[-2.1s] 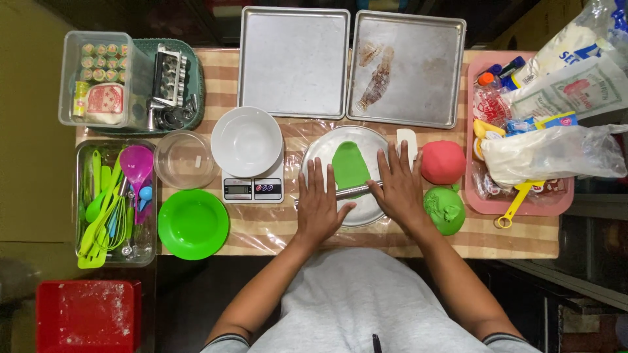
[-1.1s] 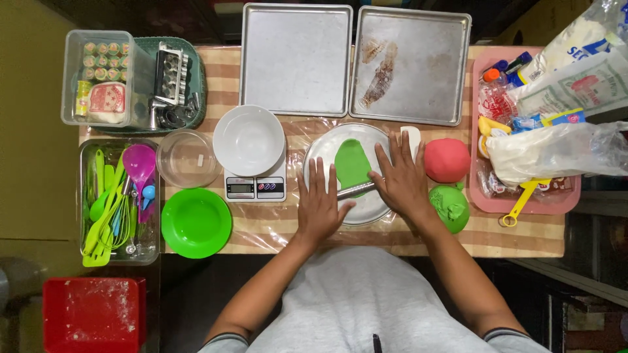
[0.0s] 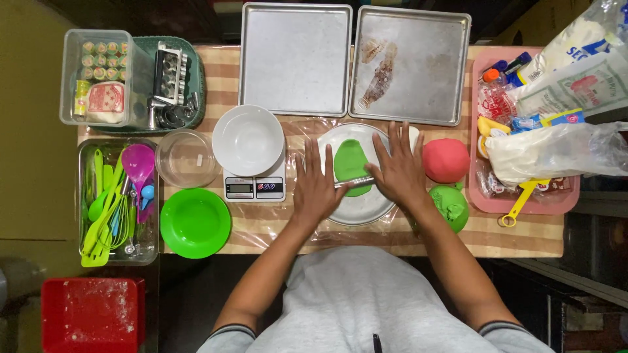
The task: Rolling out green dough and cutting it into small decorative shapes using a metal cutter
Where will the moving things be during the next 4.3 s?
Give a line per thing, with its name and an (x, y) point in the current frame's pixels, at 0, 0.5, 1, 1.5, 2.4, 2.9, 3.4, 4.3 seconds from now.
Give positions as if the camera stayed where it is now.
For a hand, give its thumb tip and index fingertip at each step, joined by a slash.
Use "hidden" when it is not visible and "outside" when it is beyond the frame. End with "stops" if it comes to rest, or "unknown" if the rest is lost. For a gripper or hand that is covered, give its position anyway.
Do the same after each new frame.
steel rolling pin: (354, 182) (352, 171) (350, 146) (348, 141) (355, 166) (354, 181) (356, 185) (357, 189)
left hand: (357, 185)/(329, 145) (356, 186)/(332, 149) (344, 130)/(312, 101) (332, 118)/(307, 91) (346, 156)/(322, 124) (355, 193)/(331, 157) (359, 203)/(332, 165) (358, 192)/(329, 154)
right hand: (364, 165)/(373, 136) (362, 166)/(371, 138) (347, 109)/(359, 88) (351, 96)/(358, 81) (362, 132)/(374, 111) (368, 163)/(378, 139) (371, 176)/(386, 147) (366, 168)/(378, 137)

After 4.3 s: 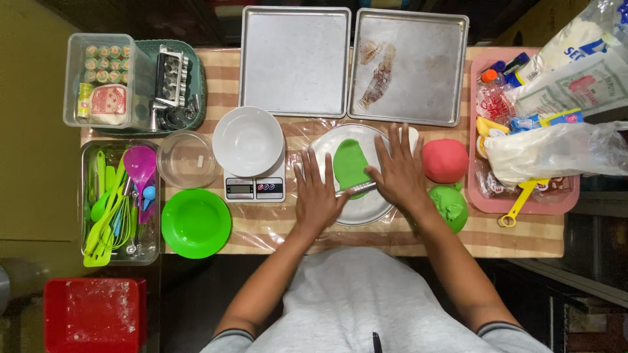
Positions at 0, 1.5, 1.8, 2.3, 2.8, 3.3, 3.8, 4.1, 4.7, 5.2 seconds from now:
steel rolling pin: (356, 189) (348, 158) (351, 157) (343, 144) (351, 162) (355, 167) (358, 173) (358, 182) stops
left hand: (357, 192)/(329, 154) (339, 141)/(317, 110) (347, 157)/(325, 127) (331, 126)/(306, 101) (357, 170)/(325, 137) (349, 167)/(317, 136) (349, 165)/(322, 133) (354, 182)/(324, 148) (359, 189)/(325, 152) (357, 189)/(324, 152)
right hand: (365, 168)/(377, 137) (350, 126)/(360, 99) (354, 144)/(362, 116) (340, 99)/(348, 78) (358, 143)/(367, 117) (358, 141)/(370, 116) (361, 135)/(374, 109) (363, 157)/(374, 131) (364, 160)/(374, 131) (361, 153)/(372, 127)

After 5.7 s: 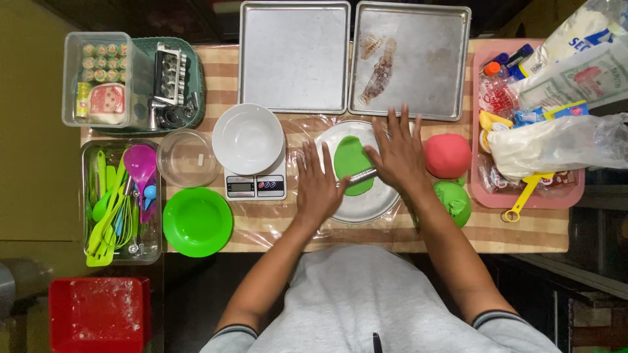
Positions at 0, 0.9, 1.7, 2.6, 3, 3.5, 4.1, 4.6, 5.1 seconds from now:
steel rolling pin: (359, 176) (351, 156) (347, 150) (342, 138) (349, 154) (353, 156) (361, 174) (364, 175) (364, 188)
left hand: (354, 178)/(325, 145) (348, 155)/(322, 120) (341, 135)/(314, 103) (338, 137)/(307, 108) (357, 172)/(326, 138) (353, 161)/(328, 126) (370, 204)/(345, 163) (361, 180)/(332, 143) (374, 209)/(350, 168)
right hand: (363, 148)/(373, 120) (343, 122)/(356, 98) (339, 110)/(351, 86) (334, 101)/(344, 77) (353, 137)/(362, 110) (354, 118)/(365, 95) (370, 154)/(380, 126) (361, 143)/(370, 115) (374, 168)/(383, 140)

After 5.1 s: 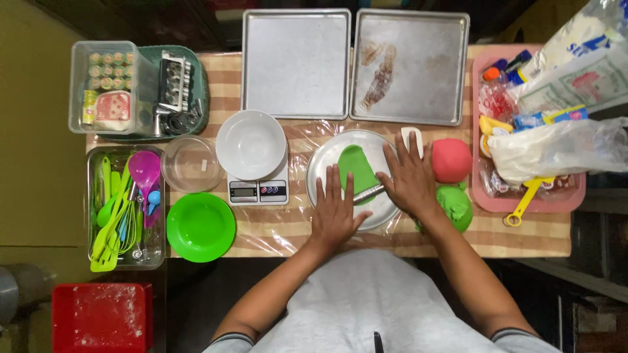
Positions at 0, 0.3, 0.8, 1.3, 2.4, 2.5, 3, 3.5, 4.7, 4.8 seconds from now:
steel rolling pin: (366, 193) (366, 191) (367, 189) (365, 181) (320, 190) (318, 188) (294, 199) (122, 212) (146, 218) (146, 218)
left hand: (376, 214)/(352, 173) (372, 207)/(349, 169) (375, 214)/(352, 176) (371, 199)/(342, 163) (335, 197)/(331, 184) (327, 199)/(320, 185) (314, 202)/(304, 188) (130, 212)/(118, 206) (174, 101)/(166, 98) (187, 95)/(173, 94)
right hand: (376, 173)/(384, 145) (372, 169)/(381, 142) (375, 174)/(383, 147) (368, 158)/(374, 133) (352, 202)/(366, 188) (347, 195)/(359, 178) (322, 176)/(343, 161) (312, 170)/(309, 152) (350, 160)/(348, 152) (353, 160)/(351, 153)

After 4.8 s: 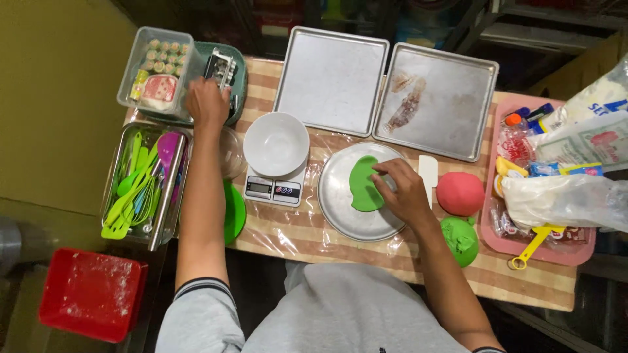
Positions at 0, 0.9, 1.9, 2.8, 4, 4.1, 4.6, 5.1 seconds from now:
metal cutter with black handle: (219, 74) (376, 136) (375, 182) (370, 181) stops
left hand: (228, 90)/(217, 88) (372, 164)/(369, 158) (344, 185)/(348, 181) (347, 189)/(349, 184) (345, 182)/(347, 163) stops
right hand: (373, 174)/(373, 167) (377, 145)/(368, 137) (373, 172)/(371, 164) (368, 171)/(369, 163) (351, 153)/(367, 133) (346, 155)/(361, 134) (349, 156)/(362, 137) (347, 159)/(360, 139)

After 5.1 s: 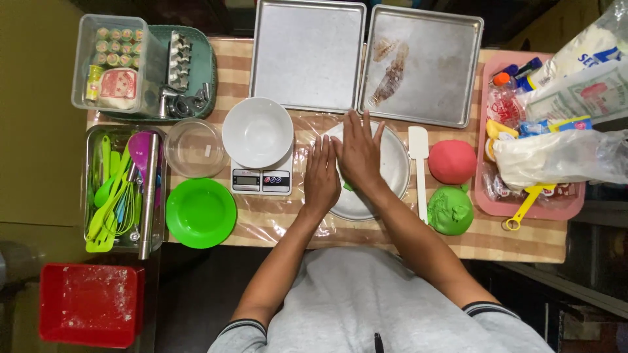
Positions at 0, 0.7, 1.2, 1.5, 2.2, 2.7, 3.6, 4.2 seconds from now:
right hand: (333, 140)/(344, 118) (334, 140)/(346, 118) (332, 140)/(344, 119) (326, 139)/(340, 119) (327, 138)/(355, 104) (329, 138)/(366, 103) (327, 144)/(357, 111) (338, 142)/(351, 117)

